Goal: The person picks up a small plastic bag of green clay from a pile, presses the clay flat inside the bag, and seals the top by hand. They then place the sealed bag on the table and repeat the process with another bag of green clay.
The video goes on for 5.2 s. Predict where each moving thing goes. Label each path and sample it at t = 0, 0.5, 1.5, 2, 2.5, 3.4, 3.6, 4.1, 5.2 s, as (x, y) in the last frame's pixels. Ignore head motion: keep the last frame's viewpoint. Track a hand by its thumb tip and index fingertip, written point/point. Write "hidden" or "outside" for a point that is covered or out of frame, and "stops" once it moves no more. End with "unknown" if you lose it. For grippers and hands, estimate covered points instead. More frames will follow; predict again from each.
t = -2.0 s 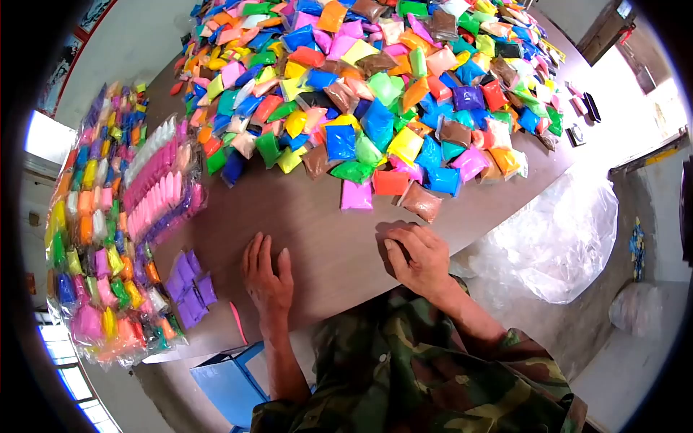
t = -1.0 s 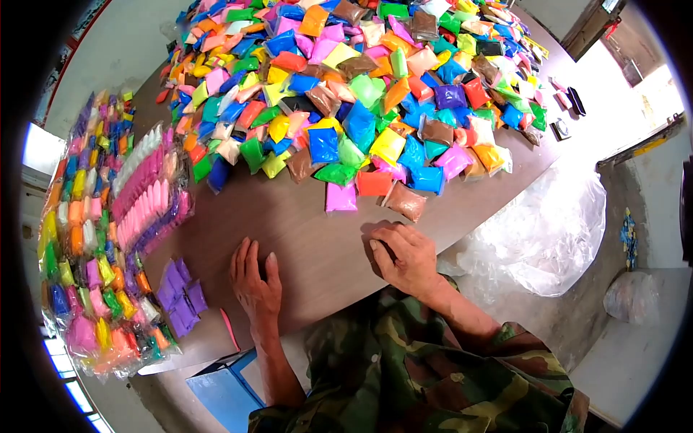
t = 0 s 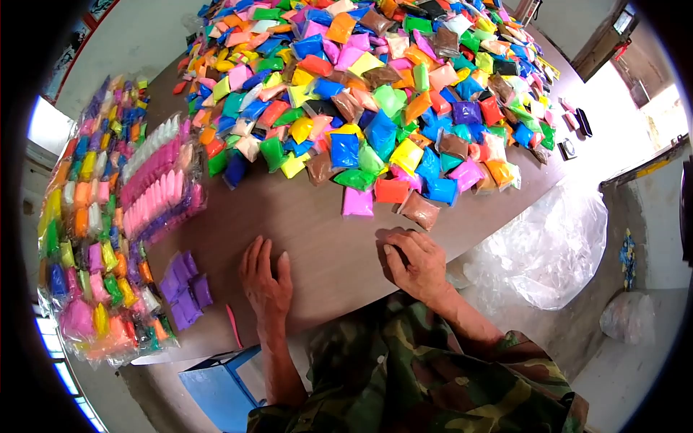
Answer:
small bag of green clay: (354, 179) (354, 179) (295, 273) (300, 252) (306, 256) (306, 255) (305, 255) (307, 257) (301, 253)
left hand: (283, 258)/(268, 244) (282, 257)/(268, 243) (279, 269)/(284, 258) (297, 261)/(290, 251) (300, 268)/(297, 261) (297, 266)/(294, 258) (299, 266)/(298, 258) (306, 270)/(301, 257) (302, 269)/(302, 264)
right hand: (392, 247)/(389, 236) (390, 246)/(389, 236) (319, 274)/(304, 264) (300, 257)/(299, 244) (302, 262)/(303, 248) stops

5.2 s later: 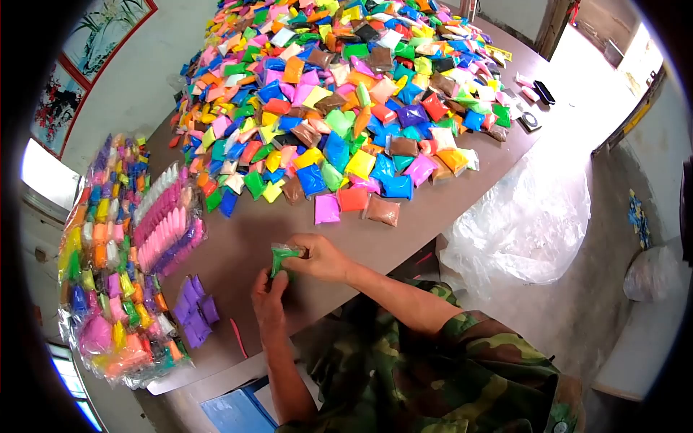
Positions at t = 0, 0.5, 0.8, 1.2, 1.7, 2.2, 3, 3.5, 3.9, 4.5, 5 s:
small bag of green clay: (283, 260) (279, 264) (281, 259) (276, 269) (273, 267) (272, 262) (275, 244) (266, 259) (263, 258) (260, 254) (266, 257)
left hand: (284, 272)/(284, 269) (273, 272)/(275, 267) (270, 268)/(272, 259) (270, 273)/(272, 281) (277, 276)/(272, 272) (280, 274)/(277, 271) (279, 252)/(279, 252) (266, 267)/(268, 267) (260, 262)/(263, 264) (255, 266)/(254, 263) (259, 263)/(257, 260)
right hand: (286, 263)/(286, 255) (280, 271)/(280, 256) (283, 265)/(282, 255) (282, 272)/(282, 265) (273, 273)/(277, 268) (274, 265)/(269, 258) (280, 245)/(277, 244) (266, 255)/(263, 253) (263, 250)/(260, 251) (265, 255)/(261, 251) (271, 263)/(274, 259)

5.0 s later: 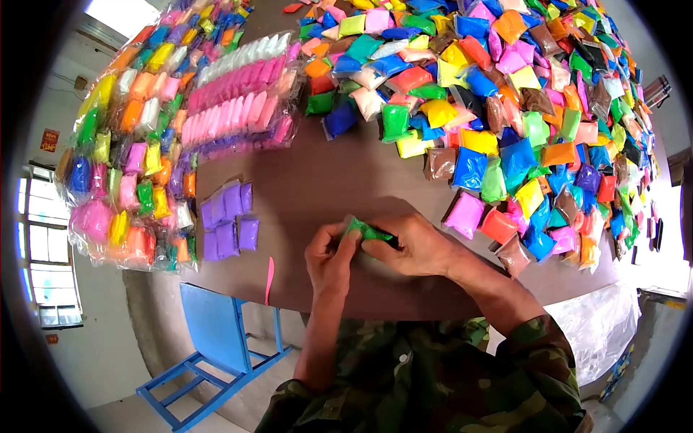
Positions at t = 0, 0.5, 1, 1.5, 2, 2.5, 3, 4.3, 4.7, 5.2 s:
left hand: (354, 233)/(350, 223) (361, 234)/(358, 232) (362, 234)/(359, 231) (361, 233)/(358, 231) (358, 234)/(358, 228) (360, 234)/(360, 226) (359, 233)/(358, 227) (371, 239)/(371, 230) (365, 234)/(366, 228) (364, 230)/(367, 229)
right hand: (372, 248)/(377, 241) (374, 248)/(378, 242) (376, 237)/(371, 234) (375, 240)/(371, 234) (376, 236)/(373, 235) (376, 235)/(372, 231) (377, 233)/(374, 232) (375, 229)/(372, 217) (375, 231)/(371, 221) (376, 228)/(375, 222)

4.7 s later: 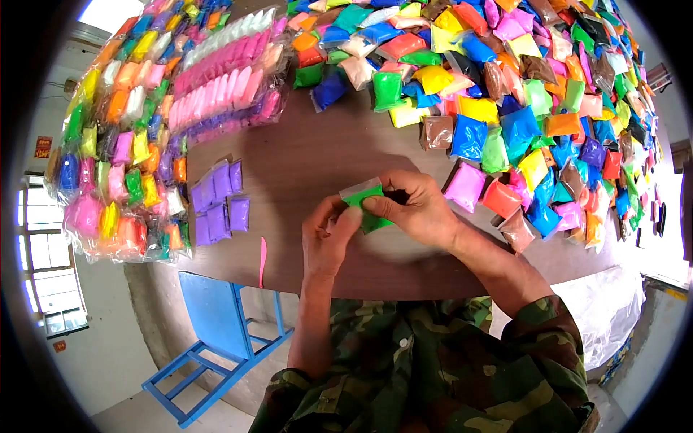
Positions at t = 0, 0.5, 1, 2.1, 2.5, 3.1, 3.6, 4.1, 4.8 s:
right hand: (368, 204)/(364, 194) (369, 202)/(368, 196) (371, 199)/(369, 192) (376, 202)/(373, 191) (374, 211)/(376, 203) (378, 198)/(382, 200) (371, 204)/(372, 199) (366, 204)/(365, 197) (366, 205)/(363, 194)

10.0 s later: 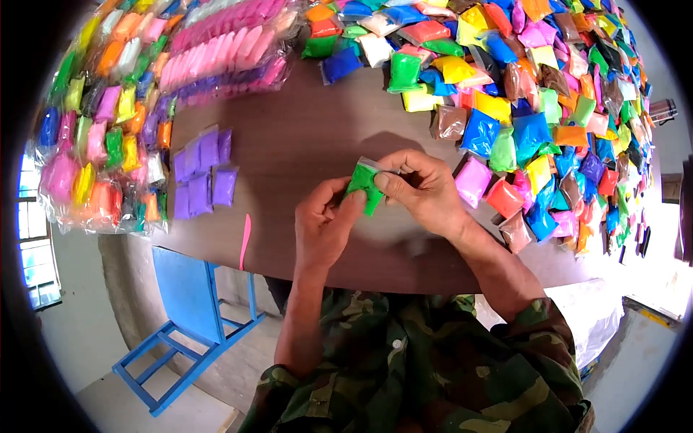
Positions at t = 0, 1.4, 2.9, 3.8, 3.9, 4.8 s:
small bag of green clay: (367, 185) (356, 205) (340, 196) (343, 194) (342, 192) (339, 202)
pink plastic clay knife: (245, 241) (245, 241) (281, 219) (338, 173) (335, 164) (309, 193)
left hand: (360, 195)/(359, 182) (359, 144)/(342, 122) (275, 230)/(272, 227) (330, 175)/(332, 170) (326, 167)/(328, 164) (304, 203)/(302, 196)
right hand: (380, 181)/(375, 173) (386, 167)/(380, 158) (358, 233)/(348, 213) (365, 225)/(351, 211) (366, 225)/(354, 211) (356, 218)/(351, 202)

